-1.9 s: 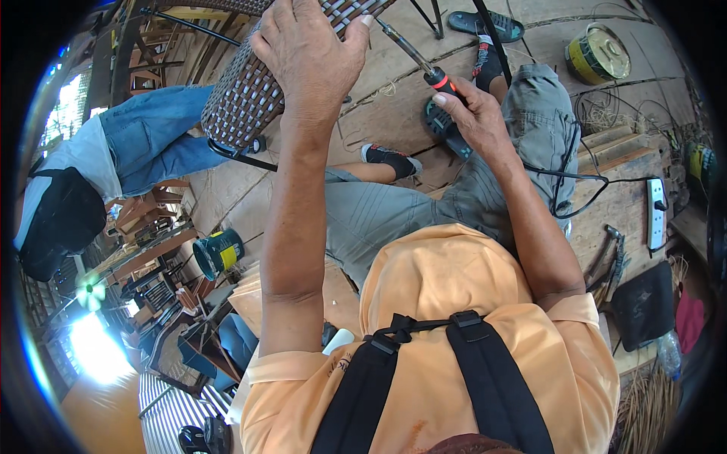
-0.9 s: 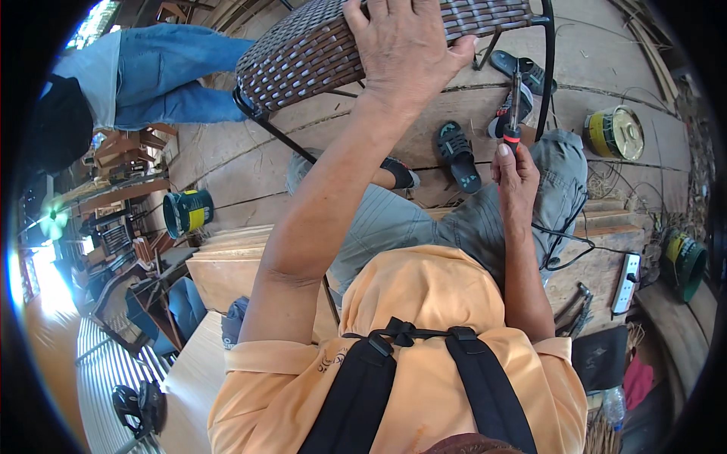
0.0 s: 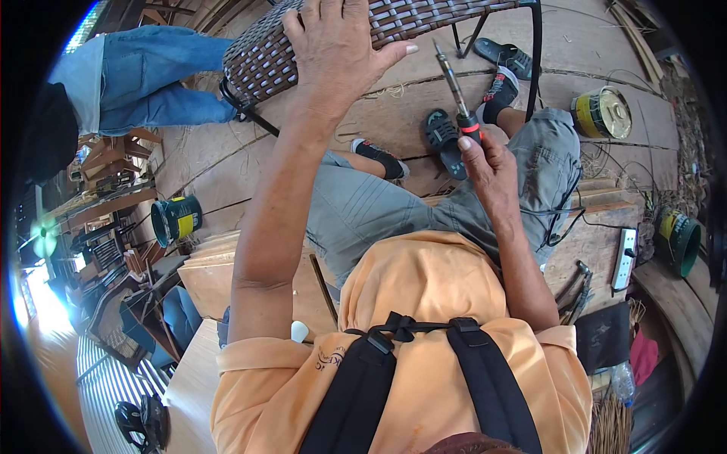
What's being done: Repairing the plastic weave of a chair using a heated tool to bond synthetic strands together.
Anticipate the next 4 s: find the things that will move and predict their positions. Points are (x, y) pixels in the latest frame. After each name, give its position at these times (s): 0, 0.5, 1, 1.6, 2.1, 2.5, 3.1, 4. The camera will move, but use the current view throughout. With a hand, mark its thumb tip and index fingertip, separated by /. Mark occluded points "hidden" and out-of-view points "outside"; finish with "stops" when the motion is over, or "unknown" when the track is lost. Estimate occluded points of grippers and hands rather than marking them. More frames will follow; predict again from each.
soldering iron with red and black handle: (468, 124) (453, 117) (459, 117) (483, 111) (506, 91) (508, 82) (504, 112) (439, 128)
brown woven chair with black metal frame: (369, 23) (366, 27) (365, 29) (365, 30) (367, 31) (372, 29) (372, 26) (354, 36)
left hand: (413, 48)/outside (405, 51)/outside (395, 51)/outside (399, 49)/outside (402, 48)/outside (406, 49)/outside (400, 25)/outside (350, 59)/(296, 3)
right hand: (461, 139)/(462, 133) (446, 135)/(448, 131) (451, 135)/(456, 133) (477, 129)/(493, 132) (509, 110)/(524, 97) (521, 102)/(535, 85) (494, 129)/(494, 136) (433, 147)/(454, 152)

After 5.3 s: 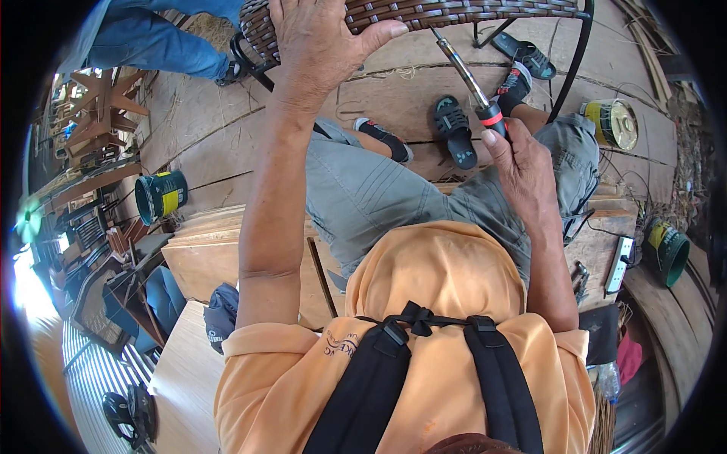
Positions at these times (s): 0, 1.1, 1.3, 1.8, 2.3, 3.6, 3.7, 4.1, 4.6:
soldering iron with red and black handle: (490, 115) (574, 122) (567, 121) (461, 128) (453, 123) (437, 114) stops
brown woven chair with black metal frame: (409, 9) (403, 10) (409, 11) (403, 5) (396, 6) (395, 6) (392, 6) (383, 3) (385, 5)
left hand: (402, 28)/outside (429, 25)/outside (433, 23)/outside (370, 37)/outside (365, 43)/outside (353, 44)/outside (346, 45)/outside (277, 14)/outside (297, 14)/outside
right hand: (486, 131)/(500, 137) (563, 143)/(560, 152) (557, 135)/(538, 133) (454, 150)/(467, 149) (448, 142)/(462, 144) (431, 133)/(450, 131) stops

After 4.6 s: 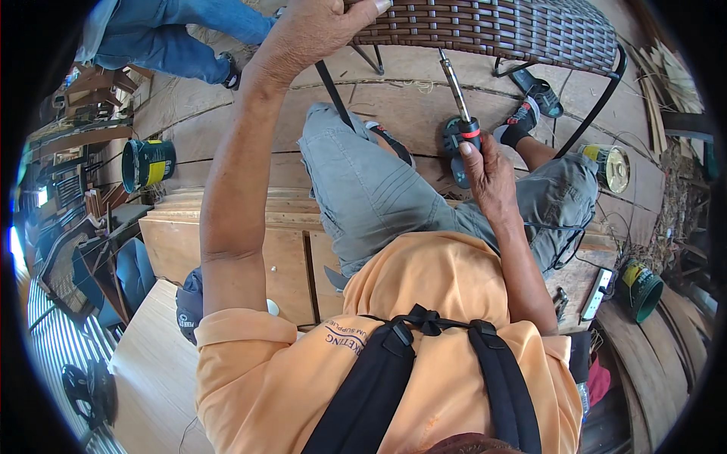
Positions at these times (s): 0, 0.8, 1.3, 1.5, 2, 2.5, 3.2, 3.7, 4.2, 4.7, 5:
soldering iron with red and black handle: (469, 129) (473, 131) (587, 169) (606, 182) (569, 176) (544, 173) (549, 168) (548, 165) (556, 163) (565, 164) (616, 193)
brown woven chair with black metal frame: (460, 23) (465, 23) (481, 16) (485, 27) (491, 42) (507, 44) (514, 59) (517, 61) (513, 62) (514, 63) (509, 59)
left hand: (384, 3)/outside (417, 47)/outside (442, 71)/outside (443, 96)/(406, 22) (439, 112)/(404, 31) (466, 86)/(458, 37) (513, 66)/(521, 60) (514, 65)/(519, 62) (528, 51)/(525, 23) (536, 52)/(523, 18) (545, 50)/(525, 17)
right hand: (462, 144)/(473, 149) (468, 150)/(478, 152) (572, 182)/(567, 172) (597, 194)/(600, 178) (571, 193)/(571, 180) (547, 194)/(544, 184) (552, 190)/(549, 178) (552, 186)/(547, 178) (558, 186)/(558, 175) (567, 190)/(566, 175) (606, 211)/(598, 196)

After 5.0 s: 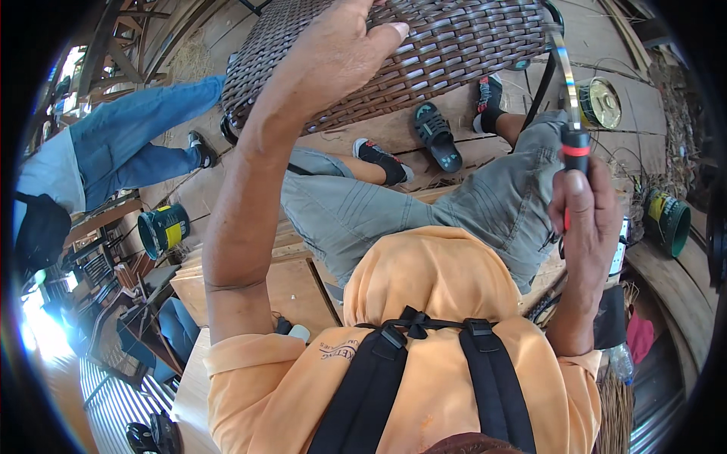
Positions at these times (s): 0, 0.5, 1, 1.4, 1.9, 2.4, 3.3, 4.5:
soldering iron with red and black handle: (575, 144) (491, 158) (448, 156) (446, 152) (448, 152) (450, 148) (436, 168) (408, 166)
brown woven chair with black metal frame: (392, 48) (378, 50) (368, 53) (370, 54) (366, 56) (365, 59) (356, 53) (352, 52)
left hand: (412, 21)/outside (364, 10)/outside (359, 60)/(353, 29) (358, 58)/(346, 23) (352, 50)/(339, 20) (354, 40)/(342, 8) (283, 14)/(298, 17) (252, 33)/(279, 35)
right hand: (563, 172)/(555, 154) (493, 181)/(483, 181) (448, 182)/(456, 184) (446, 180)/(455, 179) (446, 184)/(451, 173) (447, 179)/(453, 166) (429, 197)/(434, 188) (403, 194)/(420, 194)

